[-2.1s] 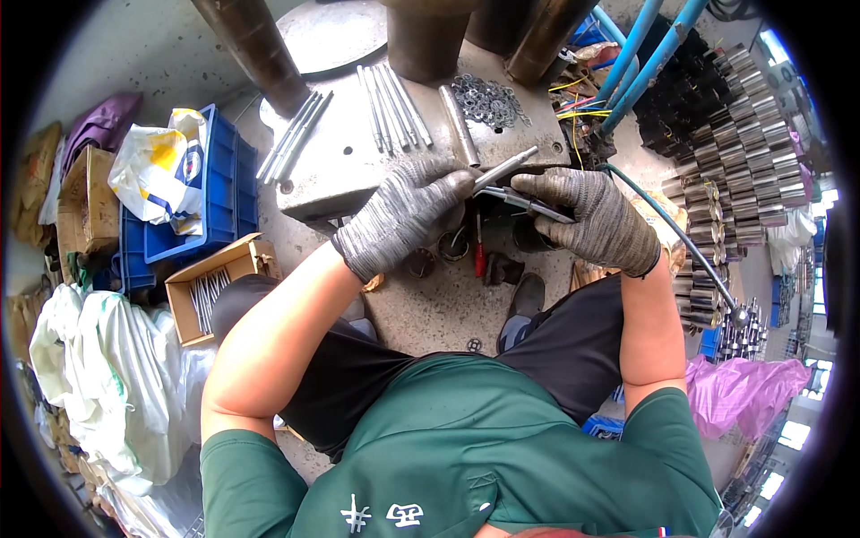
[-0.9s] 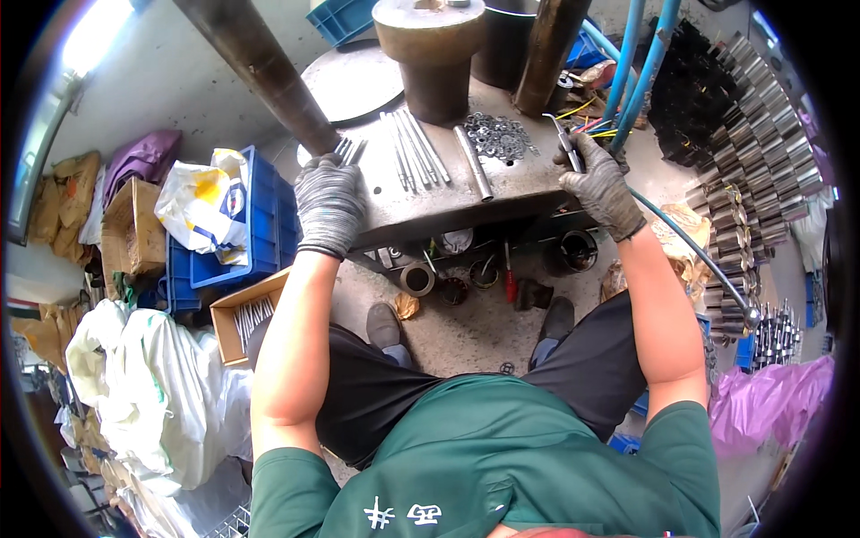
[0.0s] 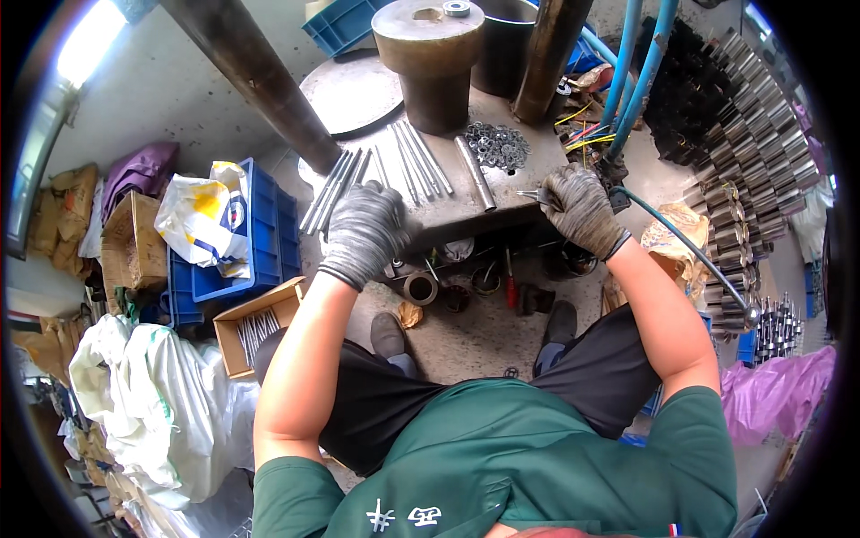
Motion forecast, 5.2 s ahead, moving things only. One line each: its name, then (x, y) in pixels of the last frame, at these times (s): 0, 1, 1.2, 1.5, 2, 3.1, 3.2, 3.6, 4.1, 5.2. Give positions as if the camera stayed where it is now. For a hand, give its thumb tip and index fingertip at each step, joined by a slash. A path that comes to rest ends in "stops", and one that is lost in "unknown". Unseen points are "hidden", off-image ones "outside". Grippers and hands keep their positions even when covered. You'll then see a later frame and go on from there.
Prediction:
bent-nose snap ring pliers: (546, 196) (565, 161) (546, 165) (534, 174) (537, 177) (496, 201) (493, 202) (494, 200) (494, 203) (536, 210)
slim steel shaft: (383, 175) (405, 159) (461, 172) (493, 176) (482, 170) (406, 177) (408, 179) (413, 179) (416, 185) (483, 196)
left hand: (408, 230)/(394, 212) (418, 180)/(418, 169) (485, 196)/(472, 181) (505, 201)/(492, 183) (495, 195)/(496, 187) (441, 187)/(440, 186) (440, 187)/(439, 186) (443, 189)/(438, 187) (442, 189)/(442, 190) (470, 234)/(482, 200)
right hand: (548, 207)/(550, 193) (540, 170)/(545, 162) (521, 178)/(524, 170) (510, 185)/(512, 178) (515, 191)/(517, 182) (522, 221)/(497, 176) (521, 221)/(492, 180) (524, 215)/(491, 179) (526, 214)/(492, 181) (545, 241)/(524, 200)

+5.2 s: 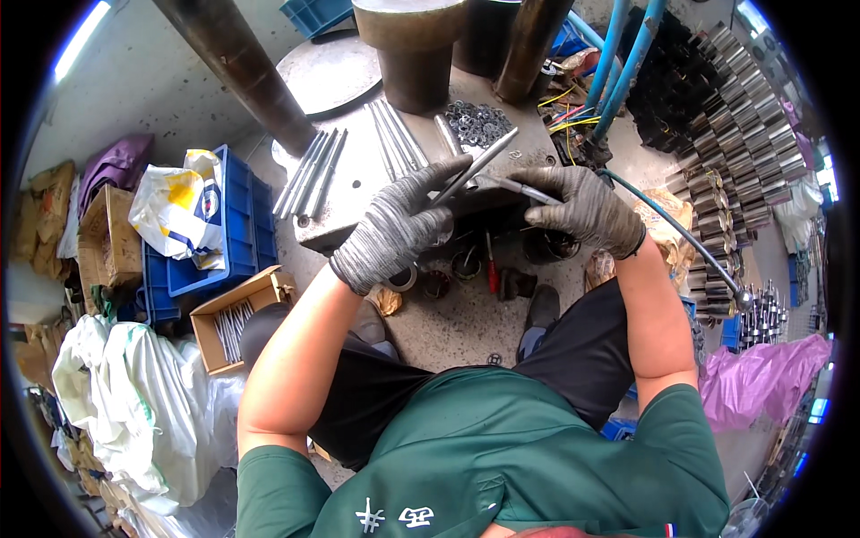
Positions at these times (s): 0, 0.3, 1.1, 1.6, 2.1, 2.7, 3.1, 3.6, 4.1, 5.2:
bent-nose snap ring pliers: (521, 190) (508, 203) (496, 215) (487, 218) (532, 166) (521, 192) (552, 155) (525, 174) (526, 170) (513, 161)
slim steel shaft: (468, 172) (471, 184) (470, 188) (443, 153) (404, 151) (408, 152) (453, 162) (489, 176) (479, 168) (435, 150)
left hand: (453, 214)/(465, 178) (442, 197)/(463, 178) (437, 197)/(460, 178) (407, 168)/(440, 148) (390, 161)/(417, 134) (417, 175)/(427, 146) (473, 198)/(464, 181) (484, 200)/(477, 183) (479, 195)/(476, 189) (458, 177)/(459, 172)
right hand: (531, 222)/(509, 179) (525, 234)/(499, 193) (513, 244)/(482, 201) (499, 252)/(468, 217) (541, 180)/(533, 162) (528, 191)/(528, 180) (521, 176)/(523, 170) (497, 195)/(500, 189) (500, 196)/(498, 188) (507, 178)/(508, 167)

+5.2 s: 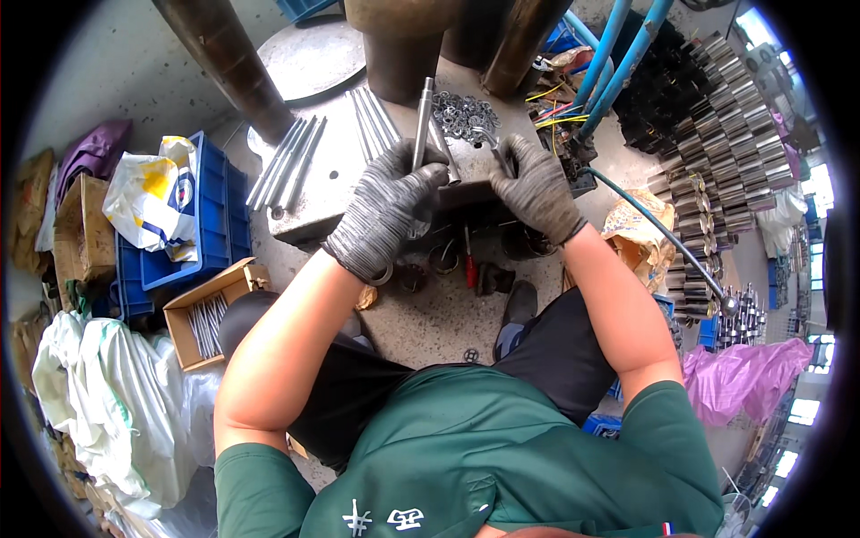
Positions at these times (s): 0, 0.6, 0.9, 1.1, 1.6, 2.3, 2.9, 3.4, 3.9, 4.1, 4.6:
bent-nose snap ring pliers: (500, 156) (495, 164) (472, 178) (470, 177) (505, 149) (505, 197) (492, 211) (505, 197) (568, 151) (576, 136) (568, 97)
slim steel shaft: (421, 141) (380, 149) (382, 149) (384, 149) (416, 144) (452, 188) (446, 202) (401, 166) hidden hidden hidden
bunch of steel shafts: (286, 161) (286, 161) (286, 161) (286, 161) (286, 161) (286, 161) (286, 161) (286, 161) (292, 153) (294, 162) (254, 211)
left hand: (444, 171)/(445, 165) (408, 156)/(412, 157) (408, 159)/(408, 159) (412, 159)/(409, 158) (419, 157)/(424, 145) (432, 202)/(448, 181) (434, 203)/(452, 196) (412, 181)/(426, 178) (310, 165)/(279, 149) (310, 174)/(289, 152) (277, 215)/(266, 195)
right hand: (493, 173)/(495, 162) (504, 190)/(490, 136) (499, 190)/(471, 154) (494, 191)/(470, 153) (507, 172)/(498, 139) (515, 222)/(494, 184) (505, 234)/(480, 196) (511, 234)/(479, 199) (574, 178)/(542, 144) (581, 159)/(552, 129) (586, 104)/(558, 84)

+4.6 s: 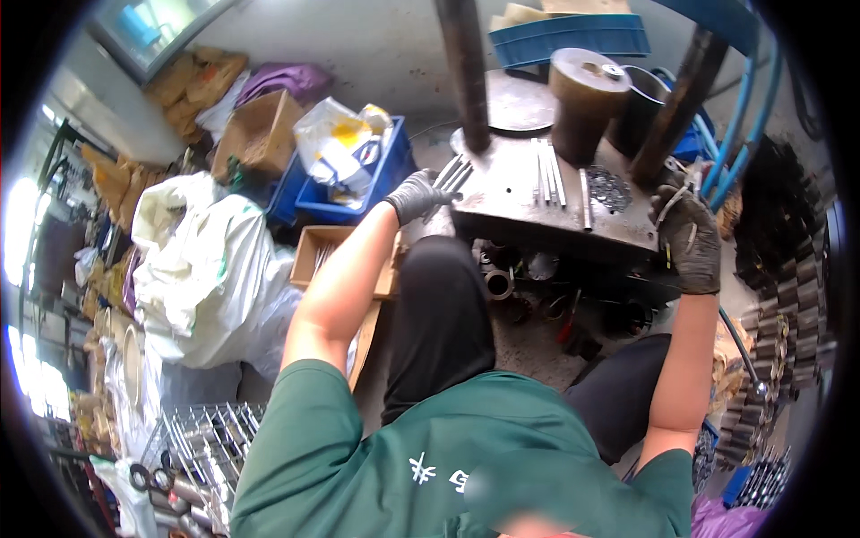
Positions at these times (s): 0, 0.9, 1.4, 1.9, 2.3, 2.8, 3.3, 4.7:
bent-nose snap ring pliers: (683, 191) (683, 226) (688, 227) (684, 218) (685, 225) (638, 232) (638, 250) (647, 218)
slim steel shaft: (535, 172) (535, 172) (535, 172) (535, 172) (535, 172) (535, 172) (544, 181) (610, 189)
bunch of steel shafts: (445, 186) (344, 261) stops
left hand: (453, 202)/(448, 184) (355, 258)/(352, 239) (344, 255)/(335, 250) (481, 167)/(486, 165) (521, 178)/(517, 167) (529, 192)/(538, 177) (548, 223)/(548, 215) (621, 209)/(619, 209)
right hand: (693, 198)/(679, 180) (690, 228)/(680, 216) (692, 232)/(682, 220) (679, 224)/(674, 213) (674, 230)/(676, 218) (638, 248)/(640, 233) (636, 255)/(639, 245) (633, 217)/(631, 211)

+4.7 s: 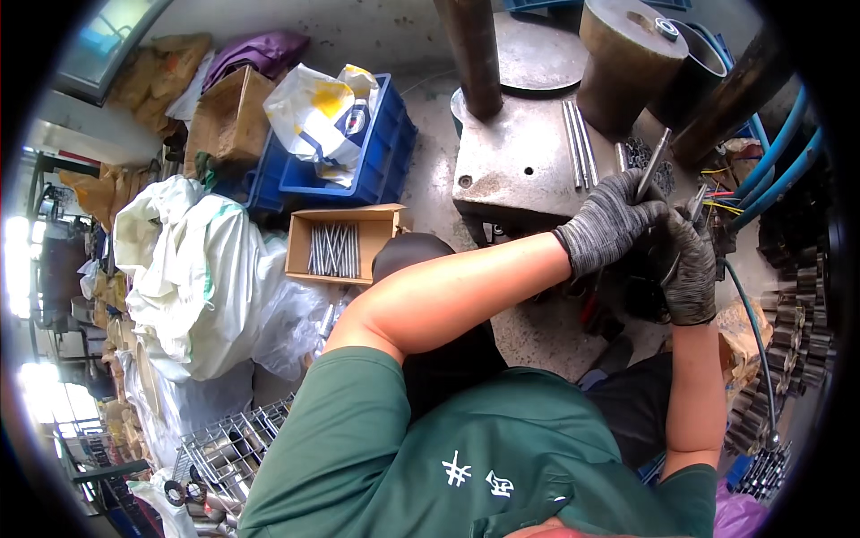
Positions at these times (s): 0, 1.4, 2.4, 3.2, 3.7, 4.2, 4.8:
bent-nose snap ring pliers: (691, 218) (644, 212) (660, 233) (645, 237) (641, 239) (638, 241) (685, 205)
slim steel shaft: (648, 175) (589, 156) (633, 191) (633, 200) (626, 199) (626, 196) (599, 147)
left hand: (662, 205)/(659, 202) (606, 174)/(604, 181) (623, 197)/(622, 189) (613, 196)/(624, 200) (594, 203)/(619, 195) (589, 201)/(614, 191) (605, 166)/(612, 140)
right hand: (675, 215)/(671, 205) (668, 239)/(654, 196) (659, 258)/(655, 213) (650, 266)/(640, 222) (643, 268)/(635, 221) (637, 264)/(633, 217) (675, 215)/(679, 200)

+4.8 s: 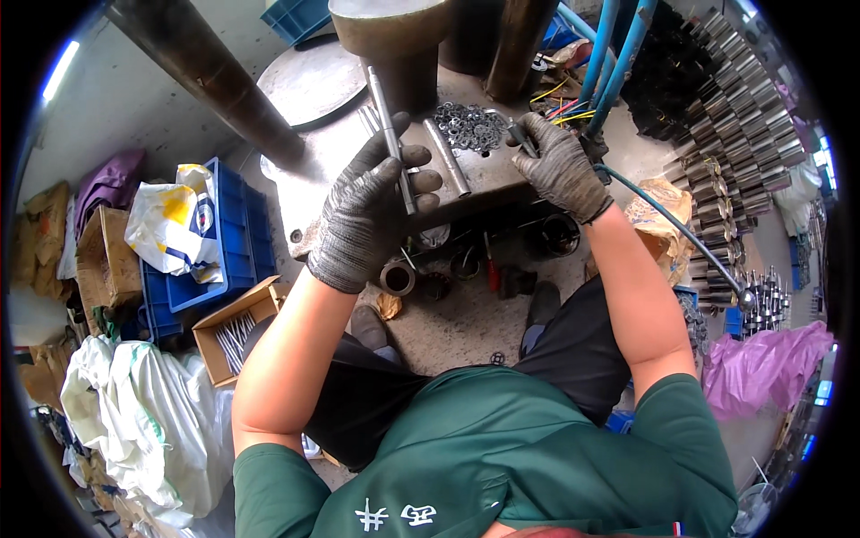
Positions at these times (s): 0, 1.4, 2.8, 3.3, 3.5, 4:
bent-nose snap ring pliers: (523, 140) (513, 162) (468, 182) (479, 175) (517, 148) (518, 186)
slim steel shaft: (391, 140) (396, 157) (377, 157) (398, 148) (426, 155) (451, 181)
left hand: (395, 159)/(403, 125) (408, 171)/(414, 155) (412, 165)/(408, 165) (414, 163)/(418, 154) (410, 170)/(424, 154) (427, 195)/(438, 171)
right hand: (517, 156)/(515, 138) (494, 178)/(502, 170) (502, 208)/(466, 162) (512, 196)/(479, 156) (521, 170)/(509, 130) (532, 216)/(508, 172)

